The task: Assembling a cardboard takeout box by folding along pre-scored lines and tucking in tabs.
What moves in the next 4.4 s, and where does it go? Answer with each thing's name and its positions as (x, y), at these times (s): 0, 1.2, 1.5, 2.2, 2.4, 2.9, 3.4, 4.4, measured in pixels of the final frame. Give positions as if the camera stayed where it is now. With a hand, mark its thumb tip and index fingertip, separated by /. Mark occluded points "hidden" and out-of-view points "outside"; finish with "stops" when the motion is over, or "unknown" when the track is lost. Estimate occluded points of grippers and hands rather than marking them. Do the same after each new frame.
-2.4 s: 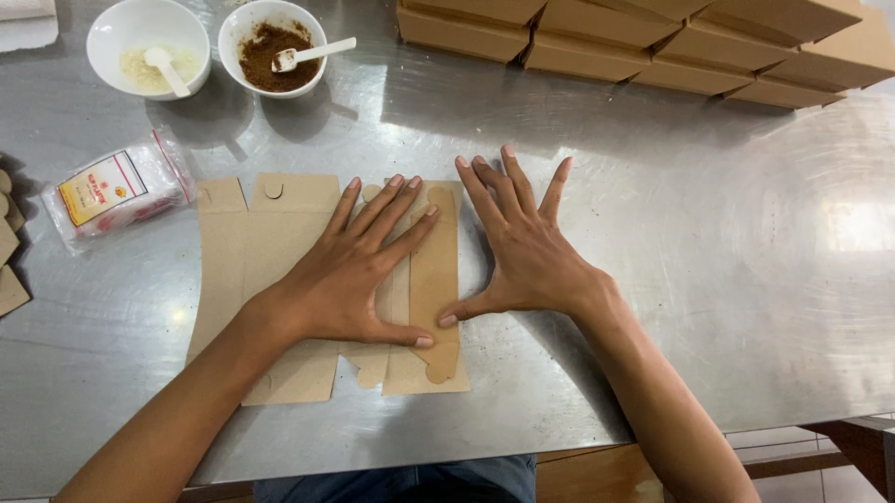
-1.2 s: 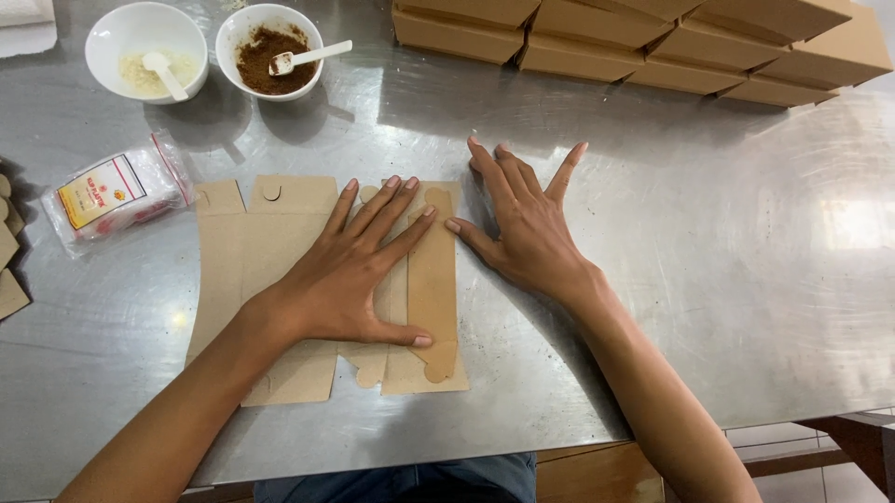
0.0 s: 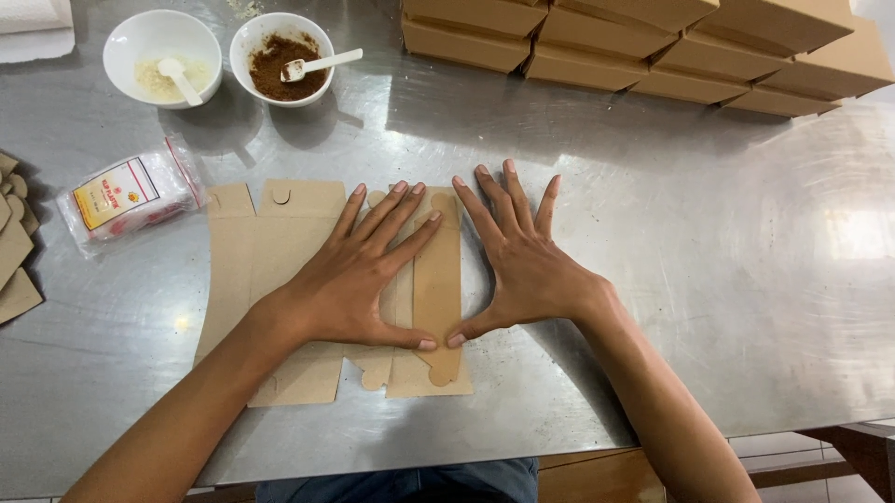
flat brown cardboard box blank: (343, 289) (340, 314) (325, 332) (304, 342) (318, 332) (317, 327) (324, 321) (306, 320)
left hand: (432, 353)/(442, 214) (386, 300)/(369, 154) (302, 314)/(305, 215) (261, 367)/(277, 384) (292, 385)/(321, 372) (382, 339)/(351, 315) (395, 308)/(394, 268) (384, 324)/(392, 256)
right hand: (449, 351)/(456, 178) (487, 280)/(480, 188) (497, 292)/(470, 200) (505, 292)/(463, 317) (493, 331)/(456, 348) (460, 316)/(409, 318) (467, 327)/(441, 217) (416, 358)/(415, 229)

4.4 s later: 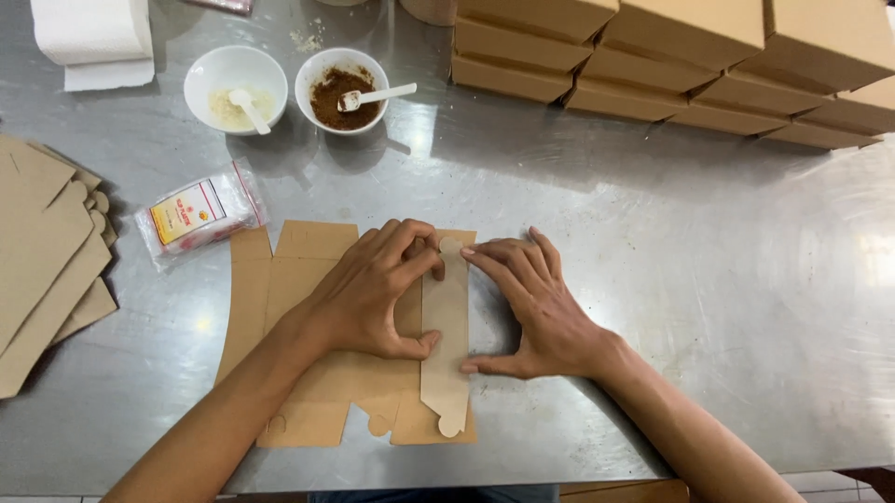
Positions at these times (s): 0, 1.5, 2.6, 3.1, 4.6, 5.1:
left hand: (427, 342)/(436, 277) (436, 315)/(429, 284) (439, 300)/(434, 283) stops
right hand: (458, 376)/(462, 252) (458, 277)/(459, 224) (453, 381)/(458, 245) (459, 307)/(466, 227) (455, 400)/(454, 243) (453, 323)/(463, 225)

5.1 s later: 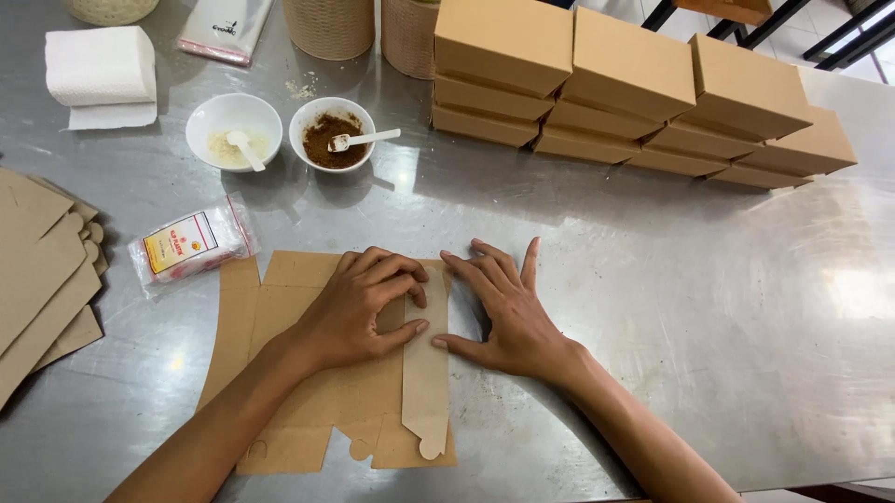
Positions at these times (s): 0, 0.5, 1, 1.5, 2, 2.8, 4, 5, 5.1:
right hand: (435, 347)/(444, 254) (441, 309)/(442, 260) (435, 383)/(437, 278) (434, 423)/(432, 274) (436, 336)/(445, 262) (438, 332)/(442, 262) (435, 404)/(436, 274) (444, 310)/(447, 259) (442, 324)/(447, 263)

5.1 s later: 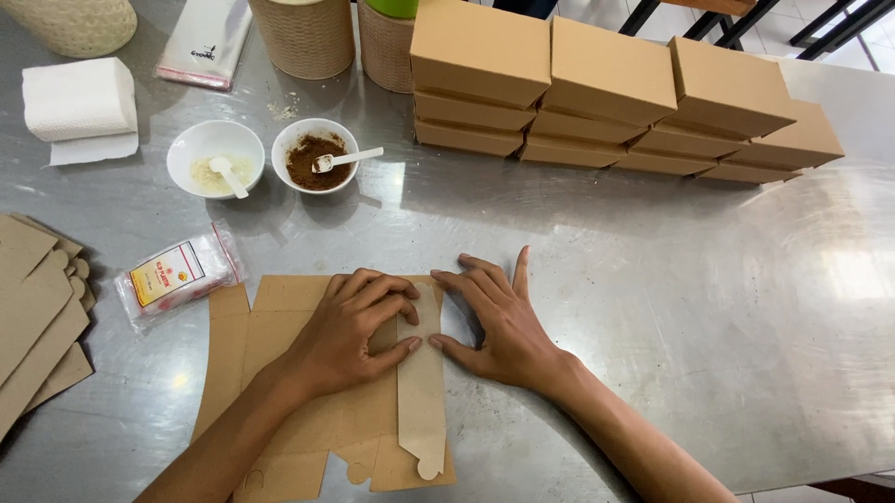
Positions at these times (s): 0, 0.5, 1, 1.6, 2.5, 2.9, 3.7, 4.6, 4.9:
flat brown cardboard box blank: (334, 384) (336, 383) (336, 385) (336, 386) (307, 420) (357, 425) (325, 349) (337, 348) (332, 344)
left hand: (413, 342)/(410, 326) (418, 343)/(411, 325) (419, 345)/(412, 326) (407, 334)/(412, 318) outside/(149, 443) outside/(237, 457) (138, 270)/(161, 209) (463, 345)/(444, 312) (457, 364)/(445, 316)
right hand: (433, 340)/(436, 278) (431, 407)/(428, 286) (432, 423)/(421, 293) (431, 331)/(431, 278) (444, 392)/(431, 409) (460, 410)/(466, 393) (478, 365)/(497, 314) (489, 342)/(477, 340) (479, 349)/(476, 333)

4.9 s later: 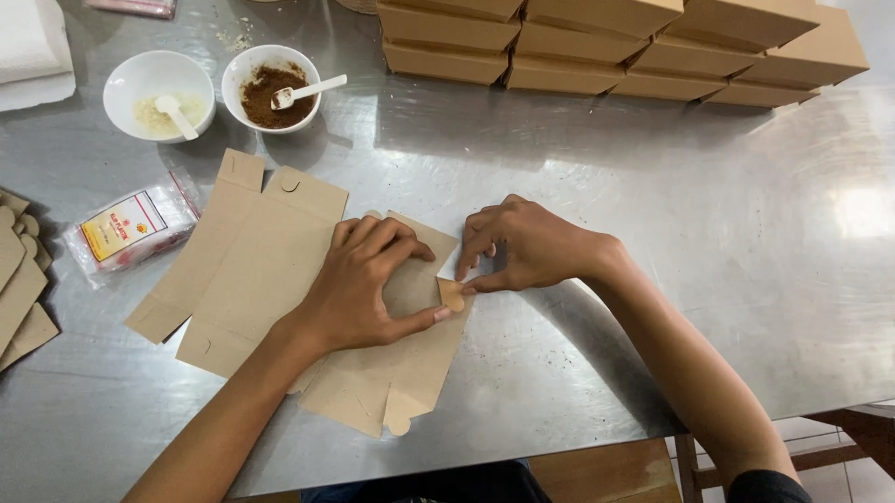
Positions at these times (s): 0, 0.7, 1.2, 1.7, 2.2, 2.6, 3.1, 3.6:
left hand: (442, 311)/(429, 263) (448, 305)/(421, 212) (446, 307)/(425, 211) (444, 308)/(423, 214) (446, 309)/(422, 215) (442, 309)/(421, 215) (443, 308)/(421, 215) (444, 304)/(419, 208)
right hand: (464, 295)/(461, 280) (462, 292)/(466, 265) (443, 282)/(463, 260) (463, 290)/(464, 263) (467, 292)/(467, 264) (463, 282)/(462, 263) (444, 280)/(457, 262) (442, 288)/(461, 261)

